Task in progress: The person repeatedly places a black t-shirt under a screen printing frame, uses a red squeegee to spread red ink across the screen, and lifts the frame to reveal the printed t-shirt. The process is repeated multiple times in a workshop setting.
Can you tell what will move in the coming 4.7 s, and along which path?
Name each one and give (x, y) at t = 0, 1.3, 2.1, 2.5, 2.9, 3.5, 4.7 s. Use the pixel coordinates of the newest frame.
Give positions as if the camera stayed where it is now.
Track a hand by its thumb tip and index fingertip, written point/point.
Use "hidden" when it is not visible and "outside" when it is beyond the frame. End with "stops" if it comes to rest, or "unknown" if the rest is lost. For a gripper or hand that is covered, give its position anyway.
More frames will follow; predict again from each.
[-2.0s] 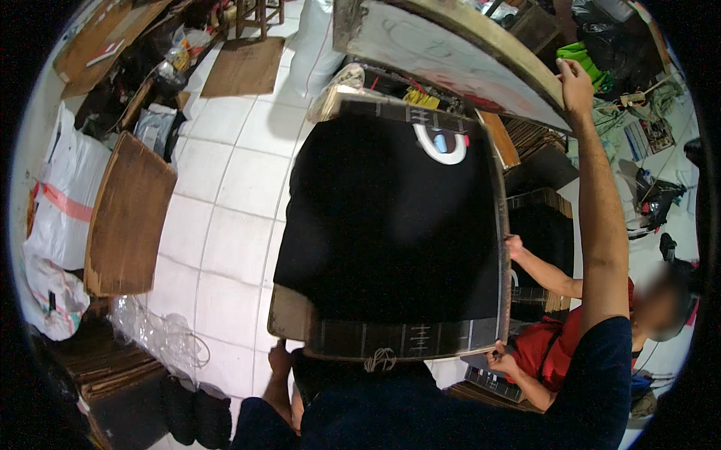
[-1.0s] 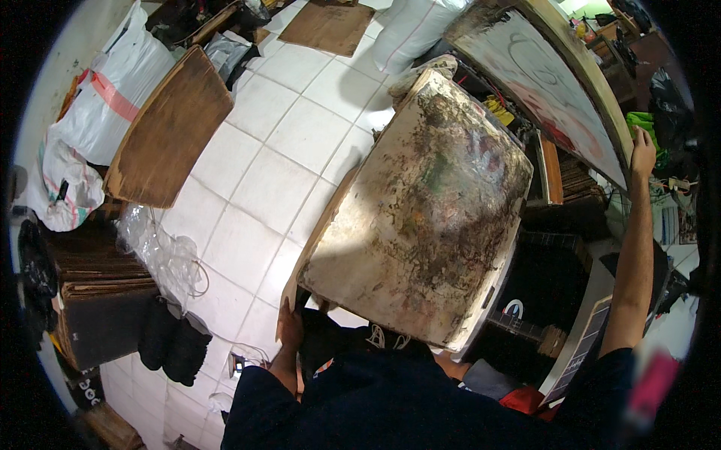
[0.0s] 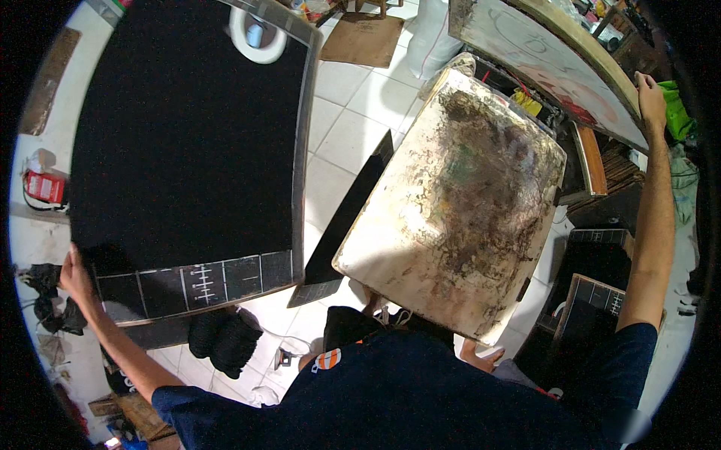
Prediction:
wooden screen printing frame: (546, 67) (539, 64) (544, 120) (482, 164) (475, 169) (474, 167) (482, 166)
board with black t-shirt: (191, 157) (448, 215) (478, 246) stops
small squeegee with red ink: hidden hidden (604, 131) (604, 131) (568, 129) (582, 135) (565, 139)
left hand: (76, 244)/(85, 246) (353, 237)/(332, 232) (395, 138)/(394, 125) (397, 180)/(386, 184) (422, 230)/(425, 197) (419, 230)/(423, 200) (427, 216)/(436, 199)
right hand: (636, 70)/(638, 75) (637, 71)/(638, 76) (602, 144)/(600, 144) (526, 192)/(535, 183) (539, 146)/(543, 122) (543, 169)/(542, 155) (540, 159)/(542, 145)

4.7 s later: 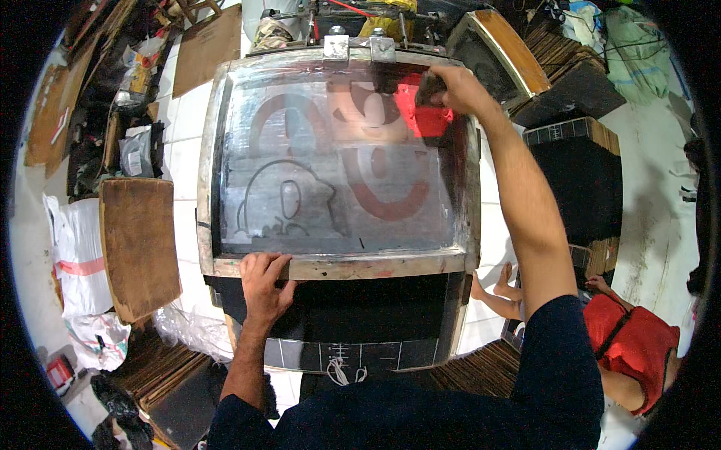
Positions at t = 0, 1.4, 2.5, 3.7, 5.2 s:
wooden screen printing frame: (338, 165) outside hidden hidden (229, 5)
board with black t-shirt: (216, 292) (216, 292) (249, 245) (100, 325) (335, 240)
left hand: (291, 277)/(288, 256) (243, 346)/(235, 344) (221, 284)/(214, 288) (120, 411)/(128, 410) (251, 295)/(227, 292)
right hand: (433, 98)/(428, 76) outside (304, 274)/(305, 277) unknown

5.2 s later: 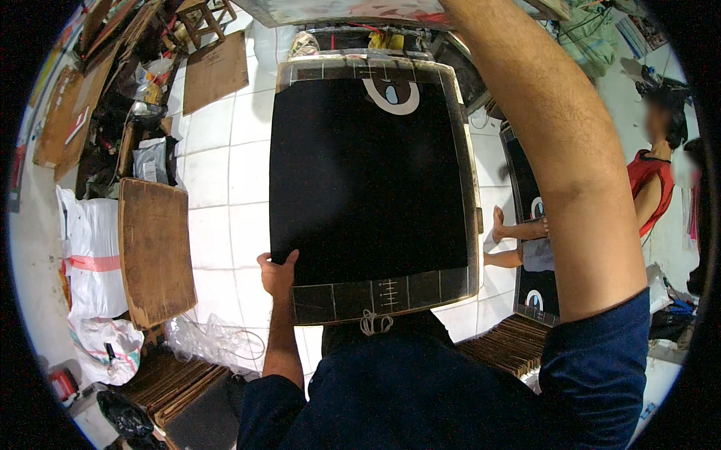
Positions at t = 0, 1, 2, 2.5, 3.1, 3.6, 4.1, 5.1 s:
wooden screen printing frame: (349, 11) (378, 126) (366, 139) stops
board with black t-shirt: (372, 189) (393, 244) stops
small squeegee with red ink: hidden (436, 59) (419, 64) (431, 86) (426, 69) (422, 66) (421, 64) (429, 88)
left hand: (296, 252)/(270, 256) (277, 190)/(293, 193) (364, 227)/(342, 203) stops
right hand: outside (391, 178)/(397, 155) (422, 75)/(417, 62) (436, 106)/(430, 100) (432, 83)/(428, 71) (430, 78)/(426, 65) (426, 76)/(425, 65) (437, 107)/(434, 96)

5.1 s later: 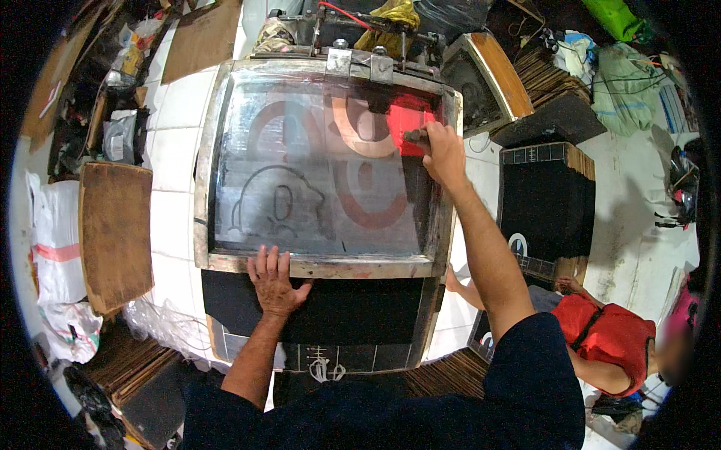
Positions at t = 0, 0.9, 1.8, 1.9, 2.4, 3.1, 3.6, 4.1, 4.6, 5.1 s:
wooden screen printing frame: (327, 169) (327, 169) (326, 166) (333, 168) (349, 17) (340, 7) (321, 150) (350, 164) (356, 155) (356, 155)
small squeegee with red ink: (417, 137) (417, 93) (430, 219) (453, 229) hidden hidden (472, 213) (387, 238) (280, 282) (284, 294)
left hand: (307, 278)/(286, 252) (301, 275)/(285, 255) (305, 278)/(286, 257) (312, 286)/(278, 253) (229, 265)/(155, 232) (329, 330)/(291, 321) (359, 244)/(363, 221) (397, 258)/(394, 247) (296, 281)/(284, 286) (306, 291)/(286, 301)
right hand: (427, 148)/(426, 135) (425, 101)/(425, 89) (426, 236)/(434, 217) (448, 248)/(464, 232) (632, 55)/(644, 33) (610, 23)/outside (463, 222)/(477, 206) (403, 247)/(393, 232) (423, 221)/(424, 215) (354, 219)/(355, 208)

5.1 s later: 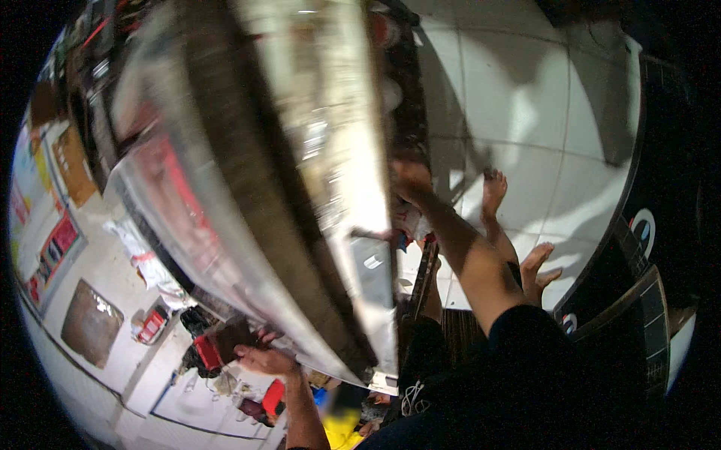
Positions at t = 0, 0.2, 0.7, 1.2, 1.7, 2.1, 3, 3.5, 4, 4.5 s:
small squeegee with red ink: (223, 342) (240, 330) (261, 306) (264, 307) (227, 331) (219, 348) (253, 325) (250, 289) (205, 436) outside
small clear spray bottle: hidden hidden outside (475, 402) (390, 181) (364, 175) hidden hidden hidden hidden
red ink cup with blue spatula: (403, 236) (403, 236) (403, 236) (403, 236) (403, 236) (403, 236) (461, 284) (536, 347) (298, 394) (285, 391)
left hand: (240, 341)/(239, 336) (246, 337)/(247, 326) (262, 319)/(253, 308) (261, 320)/(259, 309) (237, 337)/(229, 331) (238, 344)/(230, 340) (255, 333)/(256, 321) (257, 304)/(261, 298) (218, 442)/(212, 433) outside
right hand: (384, 176)/(387, 158) (438, 165)/(454, 139) (197, 410)/(224, 342) (419, 336)/(450, 264) (415, 186)/(408, 170) (398, 185)/(391, 163) (440, 235)/(436, 204) (524, 339)/(570, 287) (317, 410)/(281, 381) (299, 401)/(278, 391)

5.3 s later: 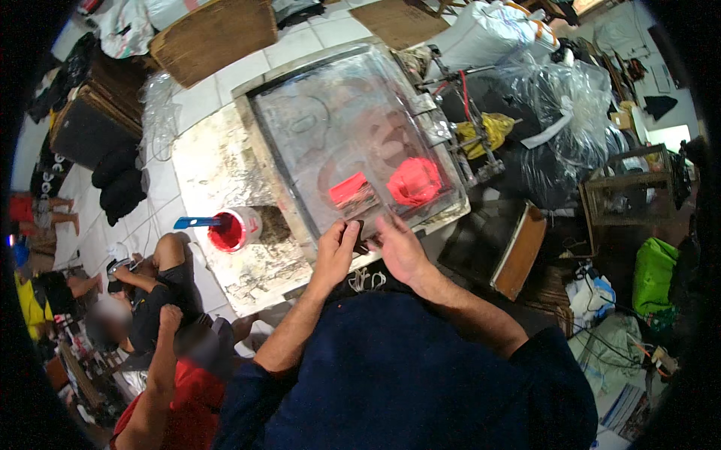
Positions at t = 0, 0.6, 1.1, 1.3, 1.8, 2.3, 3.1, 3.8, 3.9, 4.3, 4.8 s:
wooden screen printing frame: (344, 141) (349, 147) (423, 121) (454, 115) (517, 105) (597, 88) (555, 74) (543, 84) stops
small squeegee with red ink: (358, 202) (459, 151) (469, 128) (486, 137) (506, 148) (523, 144) (536, 139) (500, 148) (500, 148) (504, 153) (494, 137)
left hand: (348, 226)/(348, 223) (305, 260)/(279, 245) (426, 242)/(329, 189) (533, 227)/(394, 151) (618, 221)/(600, 127) unknown
right hand: (381, 218)/(374, 207) (465, 153)/(464, 142) (479, 133)/(472, 112) (497, 142)/(489, 125) (511, 152)/(508, 135) (527, 144)/(521, 139) (542, 136)/(528, 135) (506, 146)/(502, 134) (504, 147)/(502, 132) (510, 150)/(504, 134) (500, 134)/(498, 122)

